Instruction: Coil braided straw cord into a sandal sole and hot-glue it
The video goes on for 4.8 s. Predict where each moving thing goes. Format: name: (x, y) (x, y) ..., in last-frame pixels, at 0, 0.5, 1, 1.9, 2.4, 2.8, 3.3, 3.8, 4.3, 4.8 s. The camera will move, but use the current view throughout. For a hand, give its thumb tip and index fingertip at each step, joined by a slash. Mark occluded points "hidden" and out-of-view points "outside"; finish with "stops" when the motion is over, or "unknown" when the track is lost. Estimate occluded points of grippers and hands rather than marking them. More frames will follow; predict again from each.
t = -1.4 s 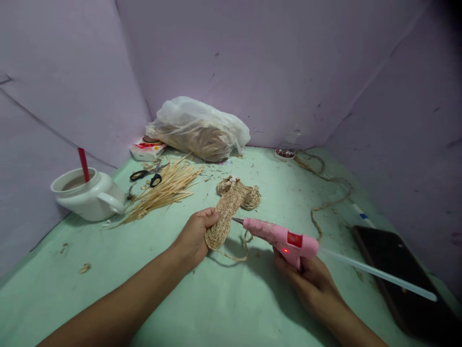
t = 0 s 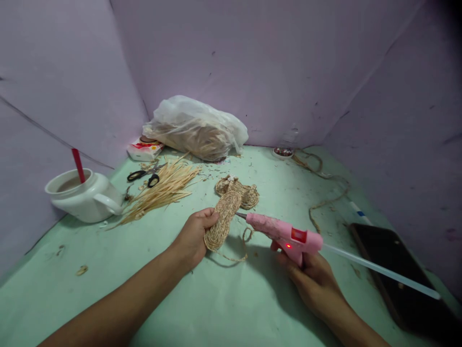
pink hot glue gun: (289, 237) (290, 236) (293, 232) (296, 229) (305, 183) (296, 181) (296, 186) stops
coiled straw sandal sole: (222, 220) (222, 221) (222, 220) (224, 222) (221, 221) (223, 227) (222, 226) (223, 232) stops
braided straw cord: (248, 233) (248, 233) (248, 233) (248, 233) (248, 233) (248, 233) (283, 236) (276, 242) (275, 241) (272, 242)
left hand: (223, 216)/(224, 216) (225, 216)/(226, 215) (225, 217)/(225, 217) (228, 216)/(228, 217) (224, 217)/(221, 219) (227, 221)/(224, 223) (228, 221)/(222, 214) (223, 227)/(223, 222) (220, 240)/(222, 228) (215, 247)/(223, 236)
right hand: (278, 254)/(272, 251) (278, 252)/(275, 254) (282, 248)/(280, 250) (282, 245)/(281, 244) (295, 195)/(304, 202) (295, 188)/(302, 193) (226, 276)/(228, 265) (228, 257)/(232, 262) (228, 255)/(231, 260) (228, 251)/(230, 257)

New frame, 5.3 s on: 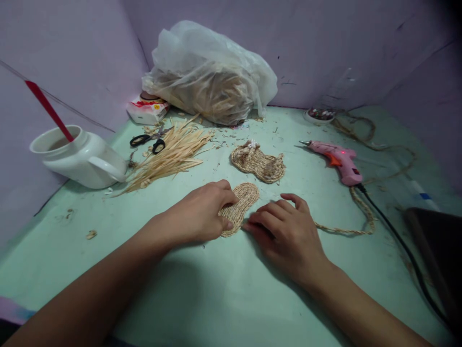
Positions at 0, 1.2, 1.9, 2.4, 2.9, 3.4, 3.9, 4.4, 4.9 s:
braided straw cord: (323, 228) (338, 228) (348, 238) (337, 234) (335, 233) (342, 232) (353, 229) stops
left hand: (228, 221)/(238, 213) (233, 227)/(235, 209) (232, 227)/(235, 213) (237, 228)/(233, 216) (236, 218)/(234, 206) (234, 217)/(233, 207) stops
right hand: (247, 220)/(249, 224) (254, 217)/(255, 222) (254, 231)/(264, 237) (254, 216)/(259, 224) (252, 214)/(258, 225) (257, 216)/(257, 221) (266, 217)/(262, 218) (261, 213)/(271, 225) (266, 212)/(266, 216)

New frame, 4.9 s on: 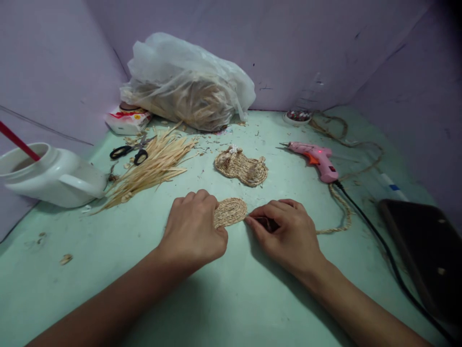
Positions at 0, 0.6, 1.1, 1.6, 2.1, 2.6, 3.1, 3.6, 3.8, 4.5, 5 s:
coiled straw sandal sole: (225, 213) (225, 213) (225, 213) (225, 213) (220, 212) (218, 215) (221, 215) (224, 214) (222, 215) (223, 219) (216, 225)
braided straw cord: (324, 232) (323, 231) (323, 232) (322, 232) (309, 229) (298, 231) (298, 231) (297, 230) (299, 231) (265, 226) (265, 226)
left hand: (217, 223)/(216, 215) (217, 224)/(217, 215) (216, 224)/(216, 215) (216, 224)/(217, 217) (221, 223)/(218, 220) (215, 221)/(217, 223) (216, 221)/(219, 219) (215, 220)/(217, 221) (212, 219)/(218, 222) (220, 212)/(214, 204) (192, 225)/(193, 210)
right hand: (250, 217)/(251, 221) (251, 215)/(251, 216) (252, 216)/(250, 213) (252, 216)/(250, 213) (235, 226)/(227, 221) (227, 224)/(221, 214) (227, 223)/(228, 209) (228, 222)/(230, 206) (231, 227)/(230, 211) (277, 208)/(275, 199) (237, 225)/(219, 198)

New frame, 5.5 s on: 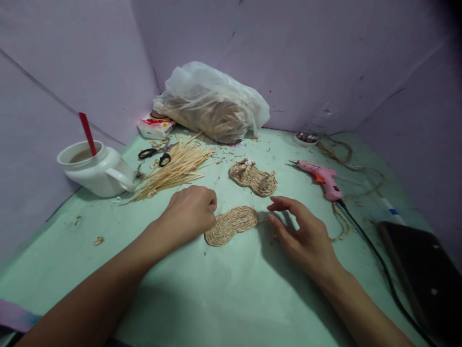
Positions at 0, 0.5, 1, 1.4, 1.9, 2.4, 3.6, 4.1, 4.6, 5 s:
coiled straw sandal sole: (230, 226) (230, 226) (230, 226) (230, 226) (235, 221) (236, 218) (240, 220) (241, 225) (241, 229) (237, 223)
braided straw cord: (336, 238) (334, 241) (333, 239) (333, 240) (337, 240) (333, 239) (325, 240) (275, 224) (275, 224) (262, 218)
left hand: (208, 212)/(211, 216) (211, 212)/(210, 220) (197, 171)/(198, 170) (190, 162)/(193, 158) (239, 234)/(231, 213) (235, 226)/(228, 218) (241, 227)/(237, 219) (253, 225)/(246, 212) (254, 226)/(248, 220) (249, 219)/(245, 215)
right hand: (272, 216)/(270, 199) (263, 225)/(263, 205) (264, 220)/(264, 207) (267, 217)/(265, 206) (275, 212)/(268, 208) (267, 216)/(263, 212) (266, 224)/(263, 226) (279, 226)/(281, 207) (276, 233)/(276, 204) (344, 176)/(345, 182)

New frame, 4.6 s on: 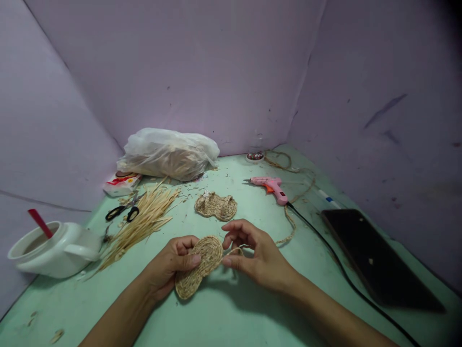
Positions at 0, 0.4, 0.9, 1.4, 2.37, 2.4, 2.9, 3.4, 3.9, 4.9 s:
pink hot glue gun: (271, 185) (270, 185) (278, 169) (265, 199) (259, 227) stops
coiled straw sandal sole: (199, 266) (198, 261) (196, 260) (188, 252) (185, 251) (185, 251) (185, 252) stops
braided straw cord: (244, 247) (218, 252) stops
left hand: (205, 261)/(207, 254) (203, 254)/(206, 250) (203, 252)/(205, 248) (190, 248)/(197, 240) (185, 249)/(195, 240) (186, 249)/(195, 240) (186, 250)/(195, 240) (185, 250)/(195, 241) (186, 251)/(195, 243) (187, 252)/(194, 244)
right hand: (221, 262)/(223, 232) (280, 186)/(287, 189) (275, 180)/(276, 180) (258, 222)/(253, 213) (254, 244)/(249, 240) (254, 244)/(249, 240) (254, 245)/(253, 244) (254, 243)/(254, 245) (255, 241)/(259, 247) (253, 243)/(265, 251)

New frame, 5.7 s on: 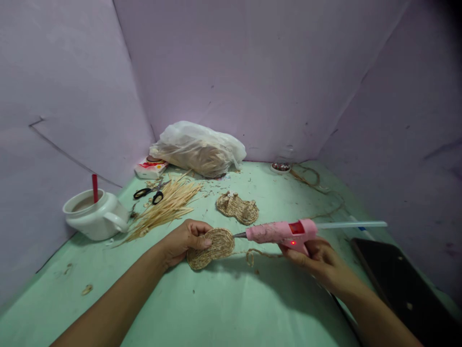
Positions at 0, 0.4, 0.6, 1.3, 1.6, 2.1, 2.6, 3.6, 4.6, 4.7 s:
pink hot glue gun: (285, 233) (283, 233) (283, 233) (286, 234) (283, 234) (283, 195) (282, 172) (255, 223) (302, 220) (301, 226)
coiled straw sandal sole: (211, 249) (212, 251) (212, 252) (212, 252) (213, 254) (216, 259) (217, 258) (232, 256) (227, 224) (226, 224)
finished straw sandal with straps: (237, 207) (237, 207) (237, 207) (237, 207) (237, 207) (237, 207) (250, 192) (256, 183) stops
left hand: (215, 246)/(219, 241) (215, 249)/(220, 245) (216, 251)/(221, 247) (216, 250)/(222, 245) (216, 253)/(221, 249) (223, 258)/(226, 254) (223, 257)/(226, 255) (236, 257)/(234, 248) (235, 230)/(231, 227) (233, 230)/(232, 226)
right hand: (283, 250)/(295, 264) (282, 250)/(289, 261) (281, 250)/(292, 264) (284, 253)/(297, 264) (282, 251)/(295, 264) (263, 216)/(268, 218) (259, 185)/(262, 187) (245, 256)/(253, 252) (288, 231)/(283, 233) (291, 235)/(283, 242)

